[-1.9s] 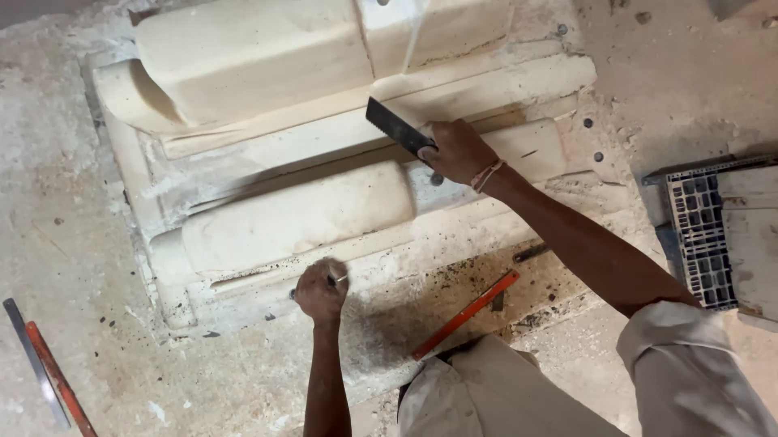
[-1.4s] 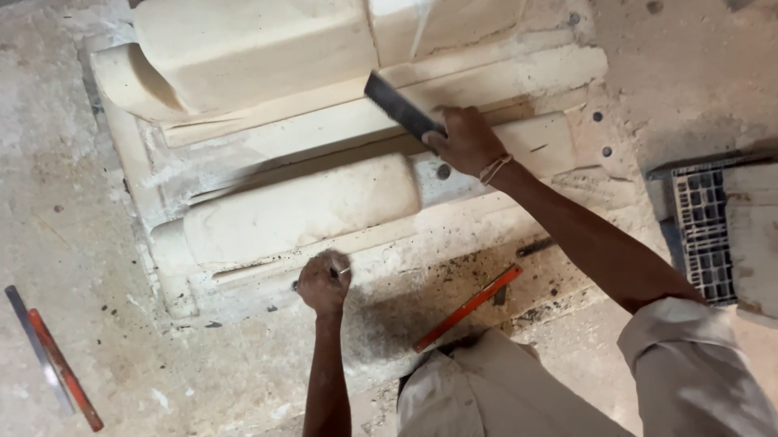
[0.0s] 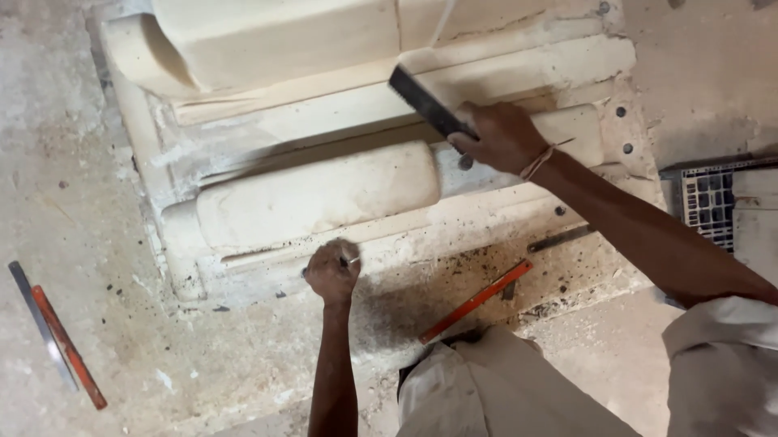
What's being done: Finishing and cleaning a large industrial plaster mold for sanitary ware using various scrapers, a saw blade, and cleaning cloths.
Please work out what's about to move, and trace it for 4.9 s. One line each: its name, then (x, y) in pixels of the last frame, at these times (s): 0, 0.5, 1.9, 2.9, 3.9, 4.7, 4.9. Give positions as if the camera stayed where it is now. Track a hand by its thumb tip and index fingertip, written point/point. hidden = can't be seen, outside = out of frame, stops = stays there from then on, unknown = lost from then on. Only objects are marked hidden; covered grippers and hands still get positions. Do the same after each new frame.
short black serrated scraper: (428, 104) (420, 116) (444, 143) (440, 146) (463, 116) (483, 171) (475, 178)
left hand: (343, 245)/(342, 253) (344, 245)/(349, 251) (429, 137)/(440, 126) (423, 139)/(441, 132) (443, 127)/(442, 104) (454, 216)/(448, 203) (463, 199)/(450, 158)
right hand: (451, 142)/(451, 121) (450, 143)/(454, 125) (458, 165)/(464, 147) (458, 162)/(460, 140) (486, 129)/(492, 120) (477, 204)/(496, 166) (476, 218)/(496, 174)

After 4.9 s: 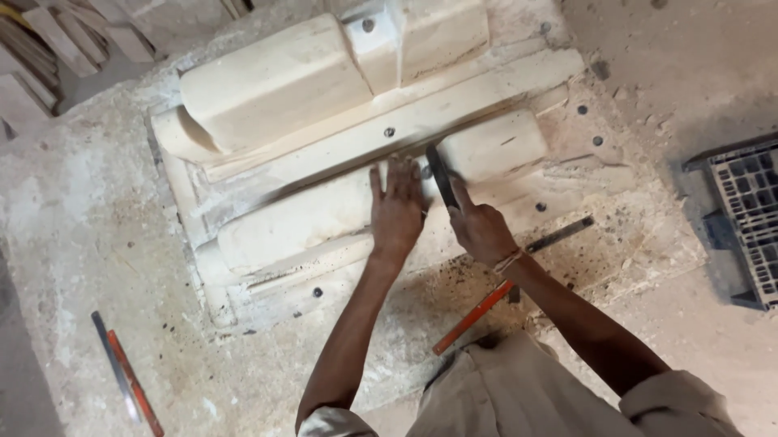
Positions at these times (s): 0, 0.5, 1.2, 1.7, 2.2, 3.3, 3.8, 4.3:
short black serrated scraper: (441, 178) (452, 170) (432, 213) (445, 217) (427, 224) (461, 202) (443, 214) (453, 256)
left hand: (433, 197)/(414, 164) (439, 262)/(440, 254) (445, 370)/(444, 353) (437, 378)/(438, 362) (436, 364)/(437, 354) (431, 355)/(432, 340) (422, 350)/(423, 337) (455, 337)/(453, 325)
right hand: (451, 213)/(458, 171) (460, 218)/(468, 180) (432, 246)/(447, 214) (438, 243)/(455, 215) (434, 251)/(443, 219) (463, 228)/(476, 200) (431, 245)/(448, 217) (461, 282)/(468, 261)

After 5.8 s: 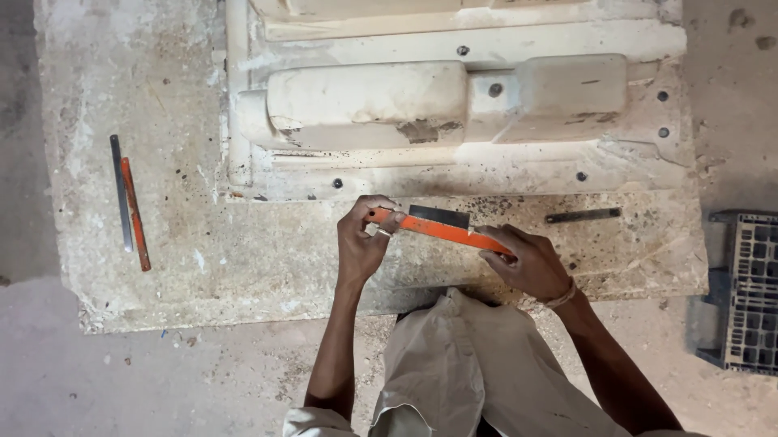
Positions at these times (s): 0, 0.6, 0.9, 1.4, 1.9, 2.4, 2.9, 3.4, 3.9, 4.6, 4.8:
orange saw blade: (440, 231) (464, 220) (469, 202) (497, 174) (528, 142) (526, 112) (521, 115) (508, 124) (497, 145) (505, 133) (507, 132)
left hand: (402, 215)/(393, 206) (407, 217)/(405, 202) (413, 225)/(409, 213) (507, 235)/(511, 220) (473, 120)/(491, 113) (499, 121)/(501, 98) (498, 105)/(502, 98) (487, 84)/(505, 45) (485, 82)/(499, 74) (485, 73)/(494, 66) (476, 86)/(489, 73)
right hand: (484, 255)/(482, 228) (470, 254)/(460, 237) (443, 227)/(432, 214) (381, 219)/(369, 205) (525, 195)/(537, 164) (511, 183)/(537, 146) (511, 182)/(533, 147) (512, 192)/(526, 160) (499, 200)/(513, 166) (509, 186)/(517, 160) (513, 194)/(517, 171)

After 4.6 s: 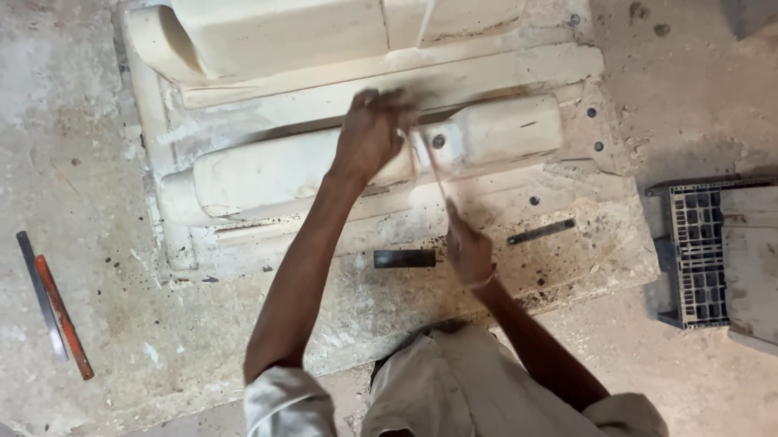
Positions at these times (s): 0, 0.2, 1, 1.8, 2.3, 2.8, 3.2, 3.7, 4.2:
orange saw blade: (436, 176) (438, 172) (455, 180) (451, 246) (450, 239) (417, 209) (433, 208) (447, 219) (427, 215)
left hand: (404, 122)/(412, 114) (399, 135)/(409, 120) (403, 136)/(410, 129) (441, 167)/(460, 174) (369, 137)/(368, 131) (370, 132)/(359, 126) (368, 133)/(353, 128) (363, 136)/(357, 127) (359, 136)/(360, 127)
right hand: (451, 224)/(453, 200) (457, 228)/(456, 206) (487, 225)/(480, 202) (445, 262)/(449, 243) (453, 194)/(467, 168) (419, 190)/(428, 161) (434, 188)/(447, 160) (442, 184)/(452, 158) (424, 193)/(434, 162)

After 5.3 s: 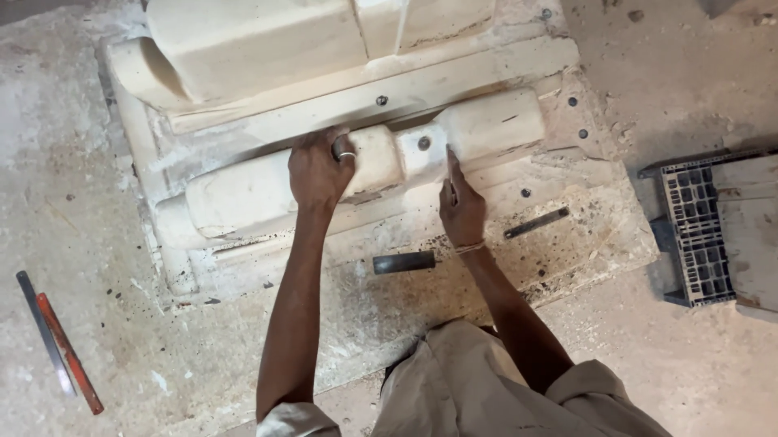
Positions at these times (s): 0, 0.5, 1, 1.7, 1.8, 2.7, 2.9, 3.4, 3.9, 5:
orange saw blade: (453, 200) (433, 218) (416, 222) (413, 234) (415, 227) (431, 199) (460, 244) (465, 226) (458, 142) (433, 118)
left hand: (341, 142)/(344, 132) (345, 146)/(346, 137) (343, 144)/(345, 133) (341, 143)/(342, 134) (341, 142)/(342, 134) (341, 145)/(342, 134) (339, 143)/(340, 134) (408, 144)/(427, 142) (400, 93)/(407, 94) (381, 94)/(391, 87)
right hand: (434, 187)/(434, 157) (432, 188)/(440, 160) (413, 195)/(418, 168) (408, 200)/(413, 172) (409, 196)/(415, 169) (426, 191)/(428, 165) (453, 201)/(459, 171) (436, 190)/(433, 156) (484, 182)/(476, 143) (447, 132)/(440, 103)

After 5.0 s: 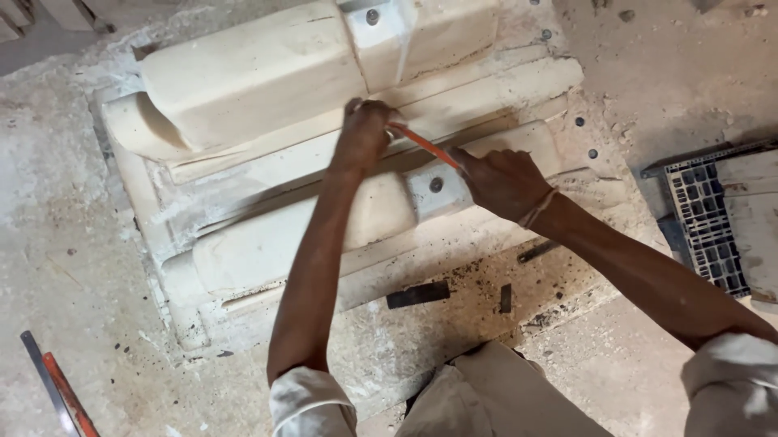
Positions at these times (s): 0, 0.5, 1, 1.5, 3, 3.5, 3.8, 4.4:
orange saw blade: (445, 158) (374, 147) (366, 148) (373, 156) (363, 160) (368, 154) (369, 162) (371, 147)
left hand: (388, 133)/(398, 126) (315, 128)/(316, 130) (305, 126)/(306, 130) (309, 128)/(313, 132) (307, 133)/(310, 131) (308, 132)/(313, 132) (309, 145)/(317, 146) (301, 136)/(310, 136)
right hand: (462, 174)/(452, 145) (435, 161)/(433, 155) (430, 174)/(436, 167) (430, 180)/(434, 172) (414, 180)/(410, 171) (431, 183)/(430, 169) (433, 165)/(434, 161) (433, 155)/(426, 148)

